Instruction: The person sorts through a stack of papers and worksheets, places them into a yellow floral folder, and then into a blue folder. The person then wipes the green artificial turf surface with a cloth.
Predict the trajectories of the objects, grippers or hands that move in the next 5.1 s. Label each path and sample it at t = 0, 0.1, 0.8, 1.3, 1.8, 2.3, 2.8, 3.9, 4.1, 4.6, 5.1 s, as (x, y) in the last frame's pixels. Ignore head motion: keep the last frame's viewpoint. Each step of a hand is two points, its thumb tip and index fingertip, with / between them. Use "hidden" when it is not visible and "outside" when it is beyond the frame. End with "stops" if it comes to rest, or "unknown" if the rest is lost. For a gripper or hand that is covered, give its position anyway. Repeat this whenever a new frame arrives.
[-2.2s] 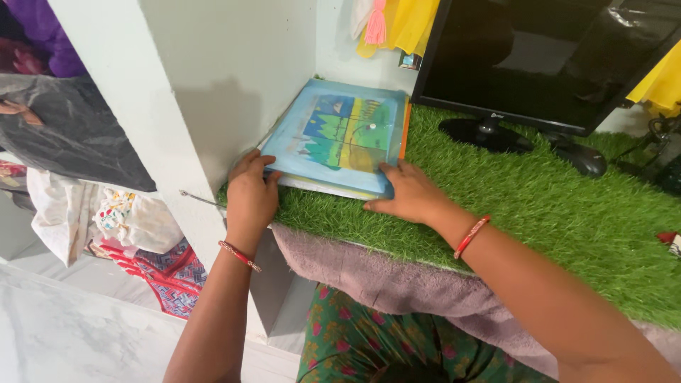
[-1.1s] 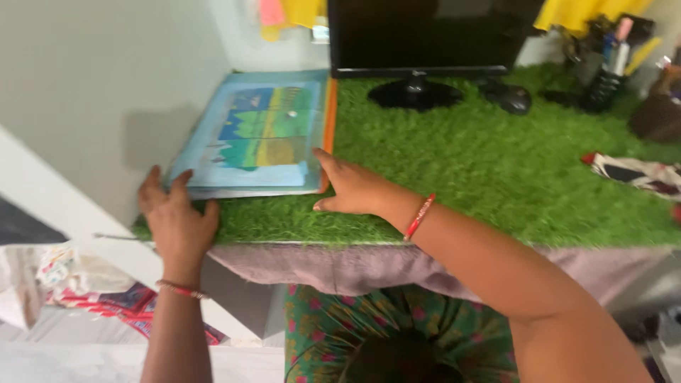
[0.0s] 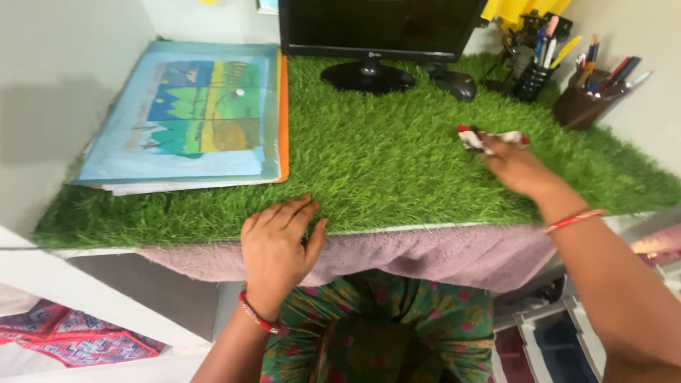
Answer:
stack of blue and orange folders with papers: (194, 115) (194, 115) (194, 115) (192, 104) (192, 109) (189, 104) (193, 101) (190, 115) stops
red, white and black cloth: (492, 140) (457, 136) (371, 120) (369, 103) (297, 65) (298, 66) (296, 125) (578, 169) (564, 156) (395, 136) (545, 125)
left hand: (323, 220)/(315, 204) (323, 220)/(314, 204) (293, 182)/(295, 143) (290, 136)/(284, 126) (293, 132)/(294, 115) (281, 106)/(285, 99) (279, 100)/(281, 97) (316, 147)/(317, 134) (322, 146)/(324, 137) (372, 135)/(367, 123) (371, 141)/(366, 119)
right hand: (486, 161)/(483, 143) (448, 158)/(447, 133) (379, 145)/(374, 132) (366, 134)/(370, 131) (305, 91)/(298, 73) (302, 97)/(293, 84) (266, 193)/(259, 179) (579, 195)/(570, 183) (552, 180)/(545, 174) (381, 169)/(370, 152) (539, 140)/(542, 142)

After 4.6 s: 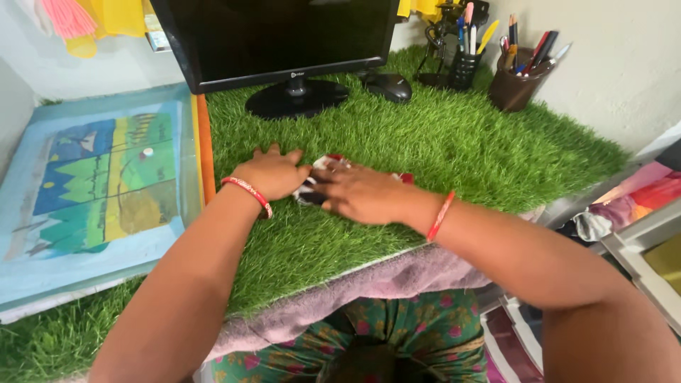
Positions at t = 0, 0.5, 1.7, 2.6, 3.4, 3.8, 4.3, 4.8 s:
red, white and black cloth: (321, 179) (476, 114) (389, 114) (385, 64) (390, 67) (391, 68) (377, 64) (379, 75)
black computer mouse: (389, 86) (389, 86) (389, 86) (389, 86) (377, 74) (378, 80) (379, 88) (380, 95)
left hand: (305, 167)/(299, 152) (306, 173)/(297, 148) (315, 174)/(300, 146) (314, 165)/(298, 138) (314, 151)/(307, 149) (379, 97)/(380, 85) (389, 103)/(367, 75) (390, 100)/(368, 84)
right hand: (321, 207)/(306, 188) (474, 128)/(477, 127) (388, 130)/(391, 125) (383, 79)/(384, 59) (376, 86)/(401, 63) (386, 77)/(399, 67) (375, 71)/(379, 65) (385, 91)/(378, 85)

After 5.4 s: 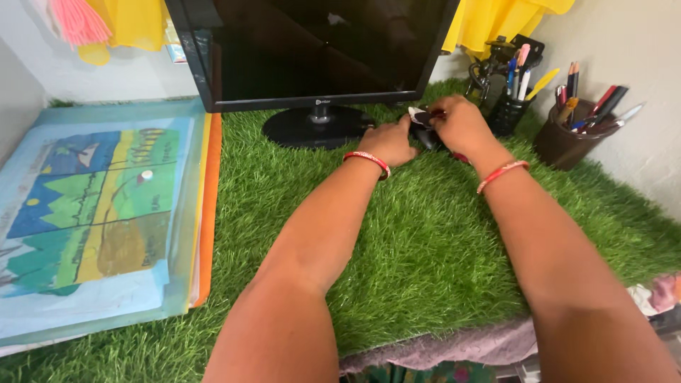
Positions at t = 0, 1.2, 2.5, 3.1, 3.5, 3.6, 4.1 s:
red, white and black cloth: (427, 117) (438, 112) (444, 135) (481, 108) (491, 147) (493, 156) (493, 83)
black ornamental pen holder with pens: (503, 106) (503, 106) (503, 106) (503, 99) (512, 98) (513, 93) (500, 86)
left hand: (416, 153)/(407, 117) (412, 156)/(403, 111) outside/(680, 371) (600, 284)/(613, 253) (512, 115)/(509, 110) (502, 109)/(493, 106) (476, 103)/(468, 93)
right hand: (435, 123)/(435, 109) (438, 127)/(437, 109) (459, 139)/(455, 116) (489, 116)/(496, 83) (492, 113)/(503, 97) (495, 106)/(507, 95) (508, 89)/(514, 77)

